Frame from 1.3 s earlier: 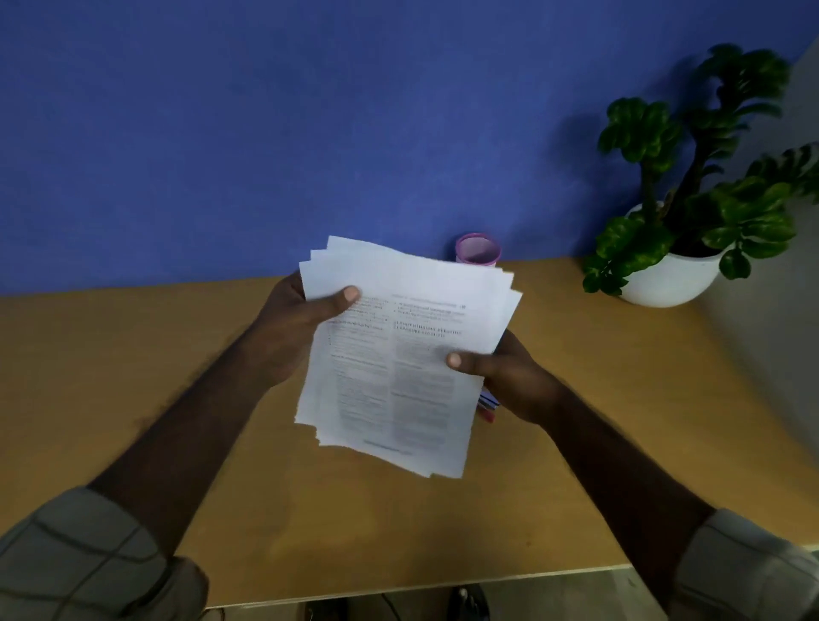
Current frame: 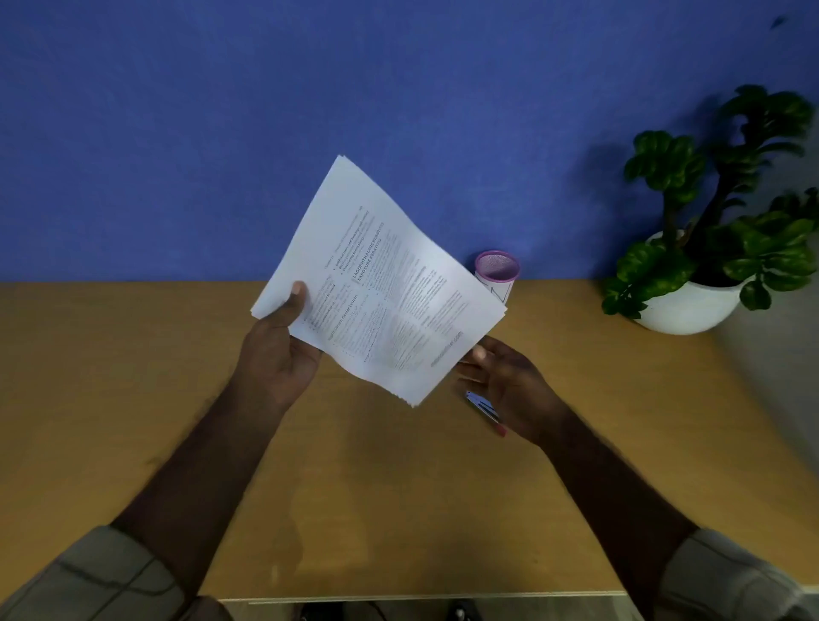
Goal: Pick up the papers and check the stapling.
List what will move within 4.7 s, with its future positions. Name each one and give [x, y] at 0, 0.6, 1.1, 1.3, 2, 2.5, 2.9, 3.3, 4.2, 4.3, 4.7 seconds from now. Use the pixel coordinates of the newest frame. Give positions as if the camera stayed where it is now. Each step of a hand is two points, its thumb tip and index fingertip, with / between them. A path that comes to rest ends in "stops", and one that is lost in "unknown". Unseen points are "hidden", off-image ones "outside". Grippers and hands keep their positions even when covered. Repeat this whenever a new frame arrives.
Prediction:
stack of printed white papers: [380, 284] [411, 341] [399, 328] [391, 360] [399, 378] [407, 379] [384, 340] [334, 331] [303, 352] [300, 352] [292, 357]
small pink and silver stapler: hidden hidden hidden hidden hidden hidden hidden hidden [439, 338] [432, 308] [407, 299]
left hand: [309, 289]/[318, 270] [292, 314]/[321, 313] [335, 333]/[333, 311] [341, 374]/[333, 353] [343, 397]/[335, 388] [350, 331]/[351, 321] [332, 284]/[347, 293] [308, 271]/[313, 293] [306, 288]/[294, 304] [306, 285]/[288, 301] [301, 280]/[276, 300]
right hand: [469, 351]/[458, 338] [485, 349]/[482, 330] [473, 337]/[472, 313] [453, 382]/[460, 355] [458, 405]/[471, 380] [441, 344]/[431, 335] [433, 343]/[428, 333] [486, 370]/[466, 343] [439, 350]/[436, 336] [427, 321]/[420, 299] [416, 262]/[392, 306]

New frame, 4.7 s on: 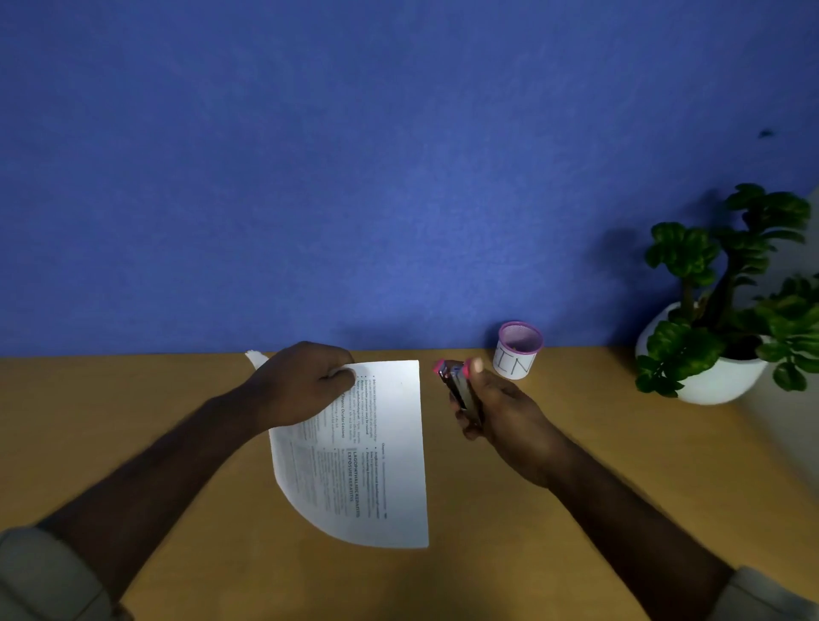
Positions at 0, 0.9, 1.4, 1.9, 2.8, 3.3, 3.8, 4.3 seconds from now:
stack of printed white papers: [343, 451] [342, 456] [341, 454] [351, 450] [381, 413] [405, 404] [418, 411] [414, 408]
small pink and silver stapler: [462, 392] [455, 391] [455, 383] [500, 413] hidden hidden hidden hidden
left hand: [350, 369]/[328, 391] [369, 368]/[350, 383] [375, 366]/[357, 385] [364, 370]/[351, 388] [333, 371]/[352, 377] [349, 365]/[365, 377] [368, 444]/[374, 436] [367, 444]/[370, 436]
right hand: [473, 357]/[444, 396] [420, 395]/[427, 398] [421, 379]/[434, 400] [499, 420]/[490, 420] [477, 473]/[503, 432] [459, 442]/[451, 432] [466, 425]/[464, 423] [457, 424]/[461, 420]

